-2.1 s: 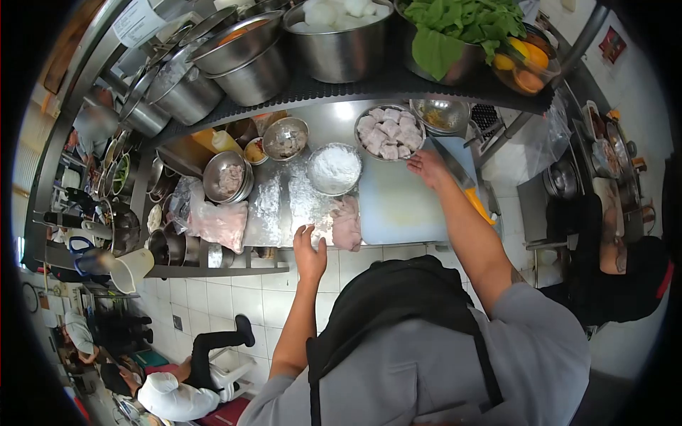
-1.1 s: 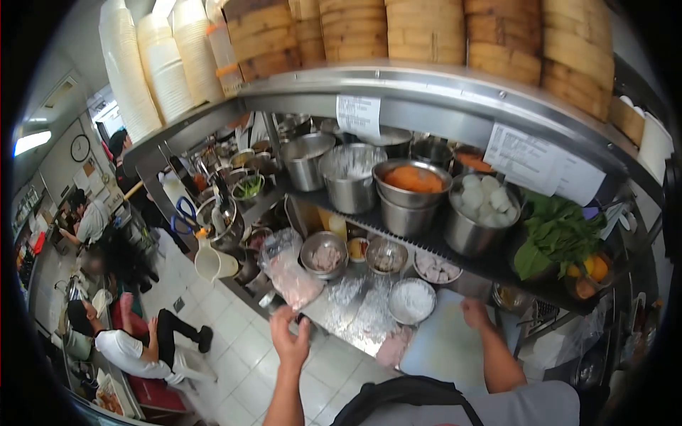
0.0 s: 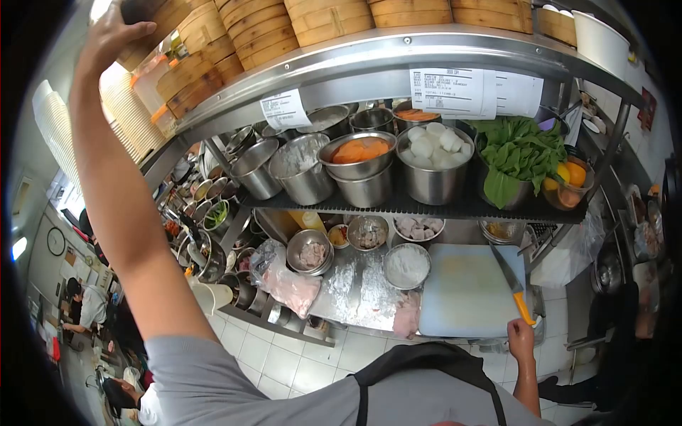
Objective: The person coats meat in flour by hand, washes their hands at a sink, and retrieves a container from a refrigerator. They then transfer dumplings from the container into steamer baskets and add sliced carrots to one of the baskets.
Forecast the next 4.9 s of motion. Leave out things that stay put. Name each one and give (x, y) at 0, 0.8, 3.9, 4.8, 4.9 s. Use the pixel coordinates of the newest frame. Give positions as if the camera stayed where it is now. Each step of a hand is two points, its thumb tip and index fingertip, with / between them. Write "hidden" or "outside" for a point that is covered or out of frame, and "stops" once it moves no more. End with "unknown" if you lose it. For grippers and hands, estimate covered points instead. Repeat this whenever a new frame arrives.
dark bamboo steamer basket: (139, 11) (471, 261) (468, 255) stops
left hand: (150, 27)/(132, 7) (456, 275)/(455, 255) unknown
right hand: (511, 325)/(511, 327) (468, 289)/(475, 272) unknown

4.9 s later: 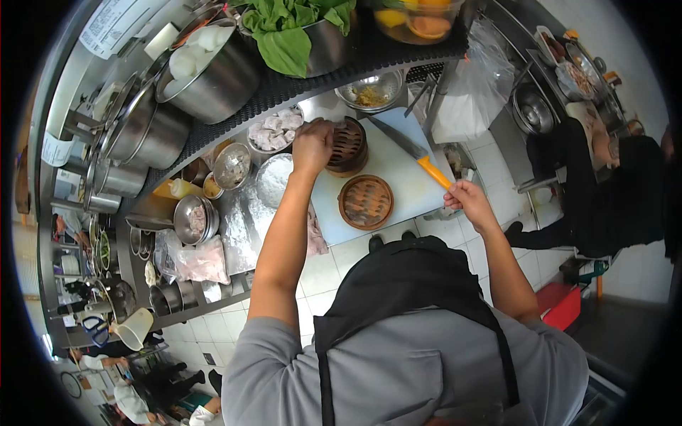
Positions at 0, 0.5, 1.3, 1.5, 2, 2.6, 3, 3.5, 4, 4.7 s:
round perforated metal steamer plate: hidden hidden hidden hidden hidden (332, 178) (355, 207) (360, 214) stops
small white paper order ticket: (56, 150) (56, 150) (56, 150) (56, 150) (56, 150) (56, 150) (56, 150) (56, 150) (96, 97) (136, 20)
left hand: (330, 130)/(332, 125) (346, 159)/(337, 143) (329, 214)/(326, 210) (320, 218)/(318, 214) (304, 228)/(304, 225) (328, 185)/(326, 162) (256, 189)/(244, 173) (39, 172)/(46, 185) (70, 111)/(77, 102) (91, 41)/(101, 50)
right hand: (452, 187)/(449, 193) (450, 213)/(447, 216) outside outside outside (355, 146)/(351, 144) (366, 203)/(361, 182) (369, 186)/(368, 167) (386, 194)/(386, 177) (398, 202)/(398, 187)

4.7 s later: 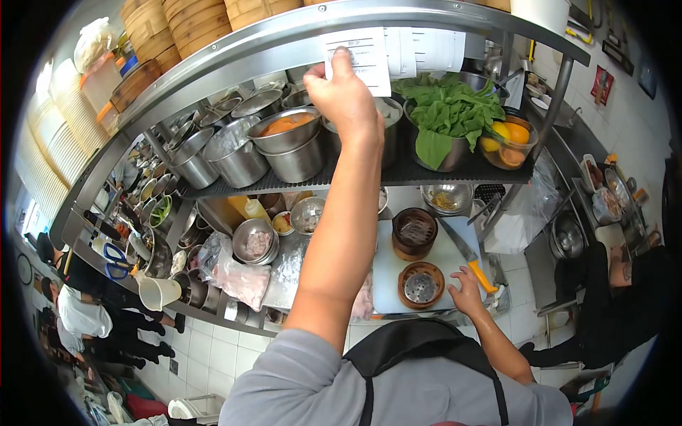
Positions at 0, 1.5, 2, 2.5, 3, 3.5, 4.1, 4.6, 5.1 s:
bunch of carrot slices: hidden (277, 112) (271, 108) (421, 270) (425, 282) (422, 284) stops
left hand: (339, 49)/(332, 61) (275, 117)/(284, 108) (264, 108)/(267, 96) (417, 268)/(420, 262) (423, 275)/(426, 271) (417, 280)/(417, 279) (409, 285)/(410, 286) (438, 265)/(436, 262) (399, 266)/(398, 267)
right hand: (450, 288)/(453, 276) (461, 283)/(464, 273) (455, 283)/(458, 273) (430, 271)/(425, 266) (429, 290)/(430, 284) (429, 292)/(429, 283) (428, 292)/(429, 284) (433, 274)/(433, 263) (538, 111)/(535, 106)

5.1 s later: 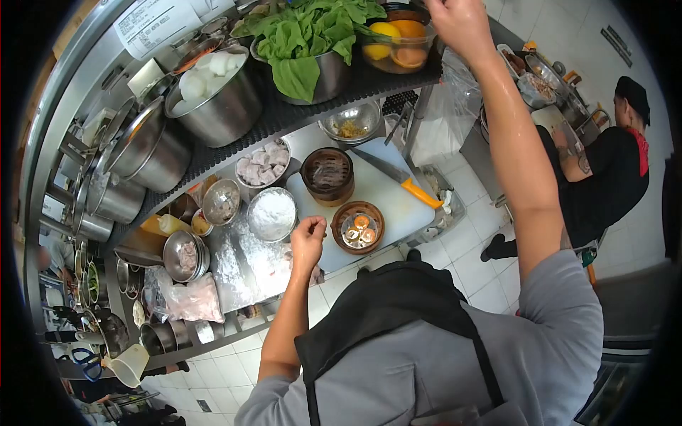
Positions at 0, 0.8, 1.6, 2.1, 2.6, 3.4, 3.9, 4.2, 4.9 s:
light bamboo steamer basket: (358, 227) (358, 227) (335, 230) stops
dark bamboo steamer basket: (327, 173) (327, 173) (326, 171) (388, 202) (384, 211) (379, 211) stops
clear plastic liner sheet: (328, 173) (328, 173) (327, 171) (389, 202) (385, 208) (380, 209) stops
round perforated metal steamer plate: (359, 230) (359, 230) (333, 233) stops
bunch of carrot slices: (360, 229) (360, 229) (334, 231) stops
left hand: (322, 221)/(323, 222) (326, 227)/(320, 225) (315, 202)/(308, 201) (306, 298)/(306, 297) (289, 269)/(291, 271) (301, 265)/(299, 267) (304, 260)/(302, 263) (300, 243)/(296, 247) (300, 293)/(297, 297)
right hand: outside (114, 144)/(115, 136) (345, 187)/(341, 176) (408, 220)/(407, 212) (411, 230)/(402, 219) stops

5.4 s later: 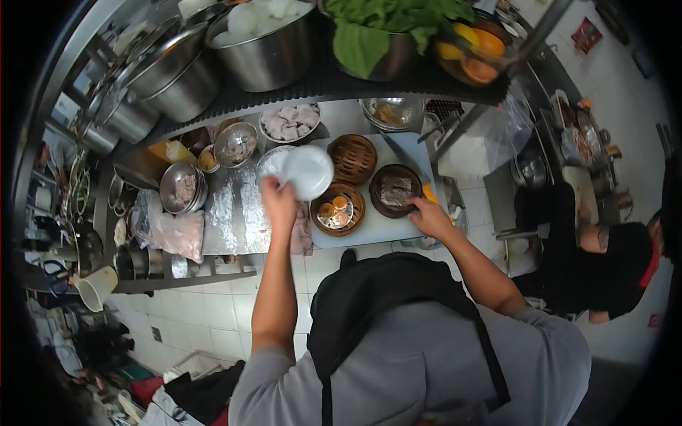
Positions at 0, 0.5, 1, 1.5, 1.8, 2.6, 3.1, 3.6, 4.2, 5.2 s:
dark bamboo steamer basket: (395, 191) (393, 185) (378, 169) stops
clear plastic liner sheet: (396, 191) (395, 185) (387, 170) stops
small white dish: (307, 173) (354, 154) (341, 143) hidden hidden hidden hidden hidden hidden hidden
left hand: (289, 186)/(280, 184) (361, 175)/(347, 164) (347, 161)/(334, 152) (460, 241)/(456, 236) (511, 324)/(513, 319) unknown
right hand: (411, 218)/(411, 204) (402, 212)/(409, 197) (411, 206)/(414, 191) (434, 390)/(433, 391) (443, 390)/(439, 392) unknown

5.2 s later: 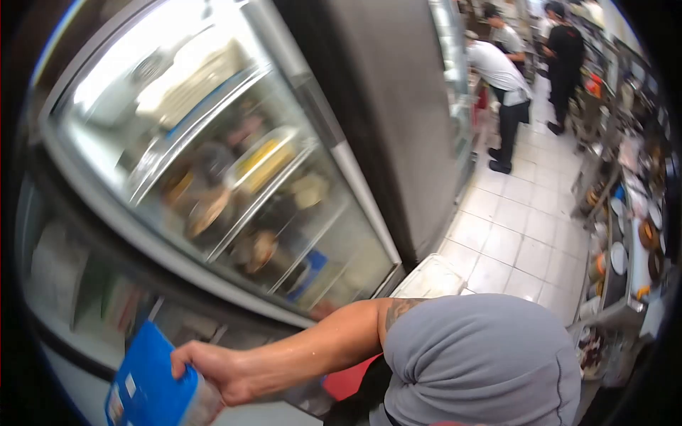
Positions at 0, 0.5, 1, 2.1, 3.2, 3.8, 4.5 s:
clear plastic container of dumplings: hidden hidden (552, 197) (633, 250) (621, 202) (636, 237) (639, 249)
blue plastic container lid: hidden hidden (555, 193) (635, 248) (665, 229) (650, 262) (640, 254)

